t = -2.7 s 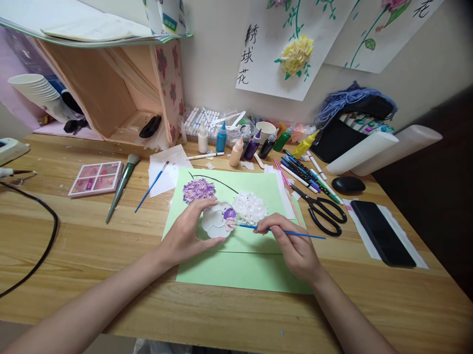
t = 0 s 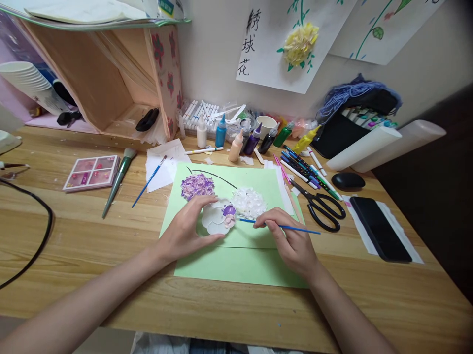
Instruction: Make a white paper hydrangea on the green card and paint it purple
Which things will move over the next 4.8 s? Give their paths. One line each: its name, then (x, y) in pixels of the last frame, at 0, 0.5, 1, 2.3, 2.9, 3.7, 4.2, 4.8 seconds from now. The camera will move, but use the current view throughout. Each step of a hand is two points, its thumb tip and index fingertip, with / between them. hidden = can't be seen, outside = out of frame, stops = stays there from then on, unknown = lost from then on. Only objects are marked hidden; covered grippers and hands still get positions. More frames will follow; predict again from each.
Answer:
thin blue paintbrush: (274, 225) (278, 224) (275, 225) (274, 231) (275, 235) (280, 224) (284, 211) (296, 200)
right hand: (265, 222)/(255, 231) (269, 221)/(257, 229) (267, 222)/(257, 231) (267, 226)/(257, 235) (268, 231)/(257, 239) (276, 219)/(263, 229) (291, 203)/(277, 211) (298, 194)/(289, 198)

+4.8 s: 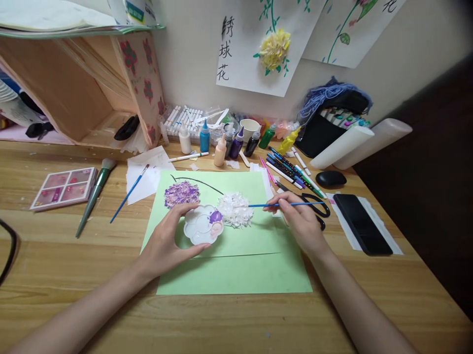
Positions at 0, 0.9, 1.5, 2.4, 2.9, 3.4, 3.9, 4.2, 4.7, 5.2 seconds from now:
thin blue paintbrush: (279, 205) (272, 205) (269, 204) (266, 205) (267, 206) (270, 228) (264, 231) (262, 231) (268, 208) (269, 208)
right hand: (280, 199)/(272, 202) (271, 203)/(263, 206) (269, 202)/(261, 204) (268, 203)/(260, 204) (271, 206)/(262, 207) (269, 225)/(257, 232) (263, 228)/(251, 236) (265, 226)/(253, 234) (266, 209)/(256, 209) (268, 208)/(258, 209)

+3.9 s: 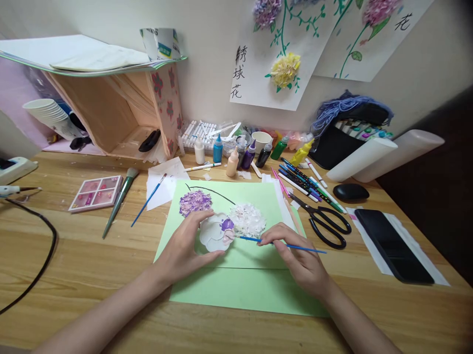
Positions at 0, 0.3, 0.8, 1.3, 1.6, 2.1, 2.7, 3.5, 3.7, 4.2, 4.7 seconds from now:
thin blue paintbrush: (277, 244) (276, 244) (282, 221) (282, 221) (287, 220) (289, 233) (274, 242) (285, 231) (296, 225) (284, 230) (275, 242)
right hand: (276, 241)/(264, 248) (278, 239)/(266, 247) (279, 221)/(269, 220) (281, 221)/(270, 220) (283, 221)/(273, 221) (289, 230)/(275, 233) (274, 239)/(262, 245) (288, 225)/(276, 228) (290, 223)/(278, 225) (284, 228)/(273, 231) (273, 242)/(261, 245)

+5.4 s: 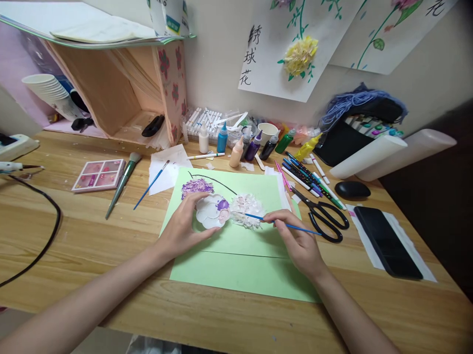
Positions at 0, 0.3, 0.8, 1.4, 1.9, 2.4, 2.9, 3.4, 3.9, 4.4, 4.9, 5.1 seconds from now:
white flower-shaped paint palette: (213, 211) (213, 212) (213, 212) (215, 217) (216, 217) (216, 218) (216, 218) (217, 217) (239, 200) (234, 201) (221, 192) (221, 193)
thin blue paintbrush: (279, 223) (274, 223) (280, 222) (278, 234) (279, 231) (275, 223) (281, 220) (296, 217) (301, 227) (301, 220) (298, 208) (306, 207)
left hand: (218, 227)/(212, 196) (218, 226)/(211, 195) (218, 228)/(211, 196) (219, 232)/(214, 199) (219, 233)/(215, 201) (219, 234)/(216, 201) (219, 235)/(215, 202) (219, 230)/(214, 199) (242, 214)/(238, 183) (236, 213)/(236, 188) (227, 205)/(214, 177) (227, 204)/(214, 177)
right hand: (278, 220)/(267, 221) (276, 222)/(265, 222) (280, 219)/(269, 221) (277, 230)/(265, 232) (276, 229)/(263, 231) (272, 222)/(261, 221) (278, 220)/(268, 220) (293, 213)/(283, 217) (296, 226)/(286, 225) (299, 219)/(287, 218) (300, 206)/(292, 208) (304, 205)/(295, 206)

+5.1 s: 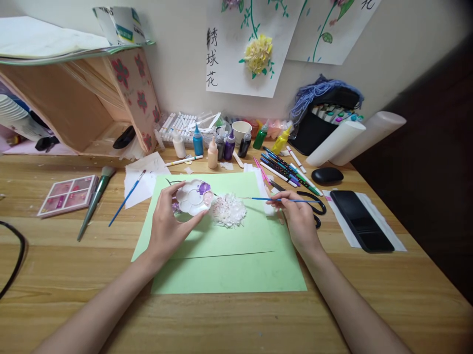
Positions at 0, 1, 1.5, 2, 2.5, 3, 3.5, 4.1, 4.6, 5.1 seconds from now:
white flower-shaped paint palette: (195, 198) (200, 202) (210, 212) (212, 214) (212, 214) (213, 216) stops
thin blue paintbrush: (280, 200) (290, 204) (270, 219) (271, 223) (271, 220) (273, 223) (274, 224) (275, 225) (283, 220) (281, 218)
left hand: (203, 209)/(185, 183) (208, 214)/(194, 187) (215, 225)/(208, 196) (216, 228)/(211, 199) (217, 230)/(210, 200) (218, 230)/(211, 200) (219, 232)/(213, 202) stops
right hand: (278, 198)/(270, 200) (284, 201)/(276, 204) (268, 220)/(256, 221) (267, 222)/(257, 224) (270, 215)/(260, 220) (270, 219)/(260, 223) (269, 221)/(259, 226) (269, 222)/(260, 228) (279, 217)/(268, 223) (277, 215)/(265, 221)

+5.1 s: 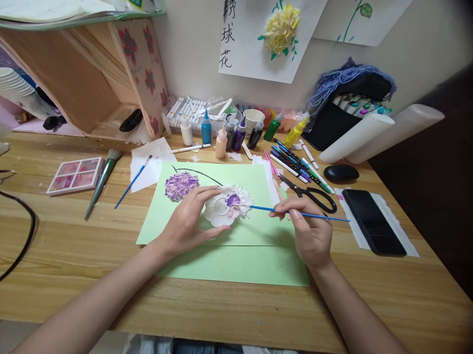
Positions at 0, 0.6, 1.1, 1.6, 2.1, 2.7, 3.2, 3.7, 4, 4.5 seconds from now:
white flower-shaped paint palette: (222, 207) (222, 207) (221, 206) (221, 206) (223, 207) (223, 207) (222, 207) (222, 206) (221, 206) (213, 196)
thin blue paintbrush: (293, 212) (290, 213) (285, 217) (284, 217) (282, 221) (284, 214) (285, 215) (281, 201) (287, 200) (287, 194)
left hand: (226, 224)/(223, 192) (226, 224)/(222, 193) (225, 224)/(223, 192) (226, 223)/(223, 192) (226, 223)/(223, 192) (226, 224)/(223, 193) (226, 224)/(223, 192) (225, 222)/(221, 190) (225, 223)/(220, 190) (220, 209)/(212, 180)
right hand: (289, 209)/(275, 214) (285, 211)/(273, 216) (278, 215)/(268, 221) (278, 214)/(267, 221) (277, 215)/(268, 223) (281, 209)/(269, 218) (283, 208)/(272, 216) (286, 192)/(278, 200) (294, 190)/(286, 198) (291, 187)/(284, 194)

